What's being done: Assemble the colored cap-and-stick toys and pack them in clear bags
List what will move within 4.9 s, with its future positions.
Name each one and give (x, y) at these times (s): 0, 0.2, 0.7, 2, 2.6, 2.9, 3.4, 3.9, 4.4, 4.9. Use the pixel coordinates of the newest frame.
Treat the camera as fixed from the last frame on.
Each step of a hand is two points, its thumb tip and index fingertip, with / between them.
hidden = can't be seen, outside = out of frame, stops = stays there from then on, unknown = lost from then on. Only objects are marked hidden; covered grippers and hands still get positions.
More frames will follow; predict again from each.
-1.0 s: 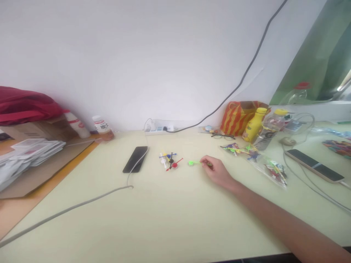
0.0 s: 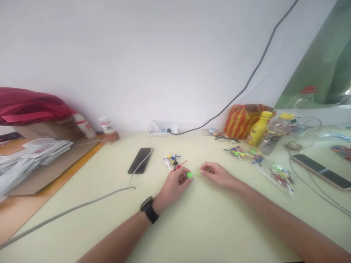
left hand: (193, 178)/(191, 177) (192, 176)/(192, 173) (196, 178)/(198, 174) (195, 182)/(198, 176) (191, 173)/(190, 169) (192, 174)/(190, 170) (192, 174)/(190, 170) (194, 176)/(192, 173) (191, 174)/(189, 171) (193, 175)/(191, 173)
right hand: (200, 171)/(202, 174) (199, 167)/(200, 171) (197, 174)/(194, 174) (200, 172)/(199, 170) (203, 170)/(199, 185) (201, 168)/(203, 179) (199, 174)/(200, 175) (198, 173)/(197, 164) (202, 170)/(206, 179) (203, 167)/(201, 171)

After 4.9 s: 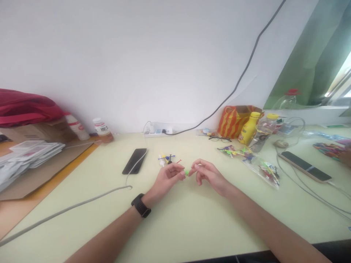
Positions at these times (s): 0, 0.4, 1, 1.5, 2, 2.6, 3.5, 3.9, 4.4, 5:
green arrow spinner toy: (187, 172) (188, 173) (185, 175) (188, 179) (193, 185) (197, 188) (201, 190) stops
red arrow spinner toy: (178, 163) (178, 163) (178, 163) (182, 175) (187, 186) (189, 192) stops
blue arrow spinner toy: (168, 158) (168, 158) (168, 158) (184, 176) (189, 180) (193, 182) stops
yellow arrow spinner toy: (164, 159) (164, 159) (164, 159) (173, 167) (185, 177) (189, 179) stops
black arrow spinner toy: (170, 161) (170, 161) (175, 170) (179, 177) (183, 182) (185, 183) (188, 184) stops
white arrow spinner toy: (162, 162) (162, 162) (162, 162) hidden hidden (183, 182) stops
clear plastic bag: hidden hidden hidden hidden hidden (190, 146) (187, 147) (192, 145) (190, 136) (183, 143)
left hand: (186, 173)/(185, 171) (187, 175)/(188, 171) (172, 163)/(169, 152) (187, 182)/(191, 173) (191, 187)/(196, 172) (189, 185)/(194, 170) (178, 167)/(182, 164) (178, 163)/(165, 145) (179, 127)/(178, 131) (183, 142)/(177, 144)
right hand: (196, 165)/(194, 170) (190, 176)/(188, 171) (190, 175)/(187, 170) (190, 179)/(188, 180) (201, 161)/(198, 156) (194, 149)/(193, 139) (192, 148)/(190, 147) (201, 149)/(197, 150) (203, 140)/(199, 137) (188, 137)/(182, 136)

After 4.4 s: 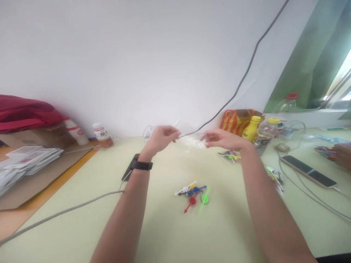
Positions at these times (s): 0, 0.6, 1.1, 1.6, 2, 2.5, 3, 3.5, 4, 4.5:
clear plastic bag: (192, 141) (185, 149) (184, 151) (184, 146) (186, 137) (188, 134) (185, 152) (185, 157) (184, 159) (189, 155)
left hand: (181, 133)/(179, 136) (185, 148)/(178, 150) (185, 142)/(185, 147) (186, 138)/(190, 142) (179, 136)/(192, 130) (177, 144)/(198, 136) (188, 157)/(199, 149) (192, 162)/(202, 153) (197, 165)/(206, 156) (190, 162)/(201, 150)
right hand: (206, 145)/(201, 142) (191, 143)/(184, 142) (191, 145)/(186, 147) (191, 147)/(185, 144) (192, 140)/(194, 141) (195, 136)/(194, 134) (195, 169)/(182, 164) (198, 181)/(176, 167) (205, 189)/(176, 169) (216, 176)/(184, 158)

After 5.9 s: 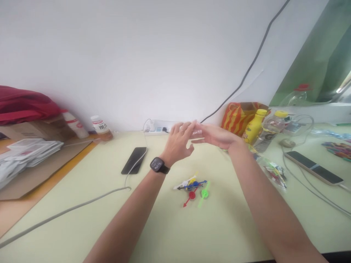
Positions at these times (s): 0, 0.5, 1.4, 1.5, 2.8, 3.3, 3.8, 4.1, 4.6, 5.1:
black arrow spinner toy: (190, 187) (190, 187) (190, 187) (190, 187) (190, 187) (183, 181) (181, 164) (195, 128) (193, 137) (179, 150)
white arrow spinner toy: (185, 183) (185, 183) (188, 154) (191, 135) hidden hidden (168, 154) (169, 155) (172, 155) (175, 154)
clear plastic bag: (195, 134) (178, 138) (178, 146) (179, 145) (176, 147) (175, 147) (176, 149) (177, 149) (179, 149) (184, 146)
left hand: (191, 145)/(198, 123) (184, 144)/(177, 129) (180, 155)/(183, 140) (180, 152)/(184, 140) (181, 150)/(182, 140) (180, 149)/(179, 136) (179, 150)/(182, 142) (178, 146)/(183, 142) (179, 143)/(188, 140) (184, 143)/(188, 134)
right hand: (196, 124)/(187, 131) (196, 148)/(197, 152) (194, 151)/(193, 151) (201, 135)/(200, 133) (199, 140)/(201, 145) (191, 177)/(192, 175) (192, 159)/(190, 158) (211, 128)/(211, 125) (204, 133)/(204, 131) (195, 135)/(193, 139)

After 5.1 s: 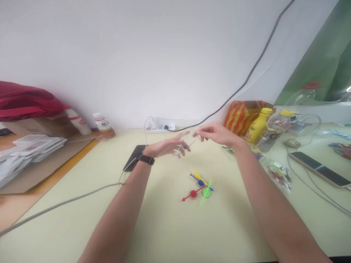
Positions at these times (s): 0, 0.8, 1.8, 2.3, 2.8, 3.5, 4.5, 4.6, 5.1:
blue arrow spinner toy: (201, 183) (201, 183) (202, 183) (191, 155) (182, 136) (178, 142) (176, 159) stops
yellow arrow spinner toy: (197, 176) (197, 176) (203, 175) (195, 150) (187, 136) (184, 143) (184, 157) stops
black arrow spinner toy: (182, 148) (184, 148) (176, 156) (178, 159) (178, 160) (177, 160) (173, 158) stops
clear plastic bag: (185, 144) (187, 143) (179, 154) stops
left hand: (186, 141)/(190, 132) (184, 142)/(190, 146) (183, 161)/(180, 156) (185, 164)/(182, 157) (184, 165)/(182, 161) (184, 164)/(183, 157) (184, 162)/(183, 157) (184, 162)/(183, 158) (184, 166)/(183, 156)
right hand: (197, 134)/(195, 138) (203, 128)/(202, 125) (196, 184)/(193, 178) (197, 152)/(198, 150) (188, 134)/(190, 133) (185, 141)/(185, 143) (198, 201)/(192, 192) (194, 196)/(190, 192) (190, 197)/(190, 191)

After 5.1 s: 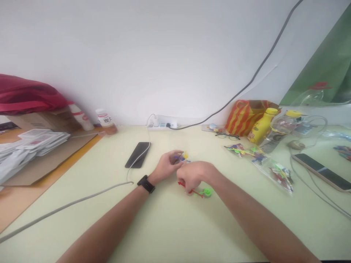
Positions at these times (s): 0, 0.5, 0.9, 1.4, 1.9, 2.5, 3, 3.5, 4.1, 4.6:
green arrow spinner toy: (207, 192) (207, 192) (207, 192) (207, 192) (207, 192) (207, 192) (207, 192) (200, 189) (185, 130) (181, 148)
red arrow spinner toy: (190, 189) (188, 144) (193, 136) (181, 147) (179, 157) (180, 156) (181, 153) (179, 154) (180, 157) (180, 157)
left hand: (186, 165)/(184, 154) (186, 163)/(185, 158) (186, 164)/(186, 156) (186, 165)/(186, 157) (186, 164)/(184, 161) (186, 159)/(185, 156) (182, 155)/(182, 152) (184, 159)/(183, 154) (186, 161)/(183, 155) (187, 162)/(184, 157)
right hand: (191, 195)/(191, 189) (185, 141)/(181, 146) (195, 134)/(192, 136) (187, 145)/(182, 150) (185, 149)/(183, 156) (190, 142)/(190, 142) (203, 184)/(201, 179) (198, 188)/(194, 182) (197, 126)/(191, 126) (188, 143)/(183, 146)

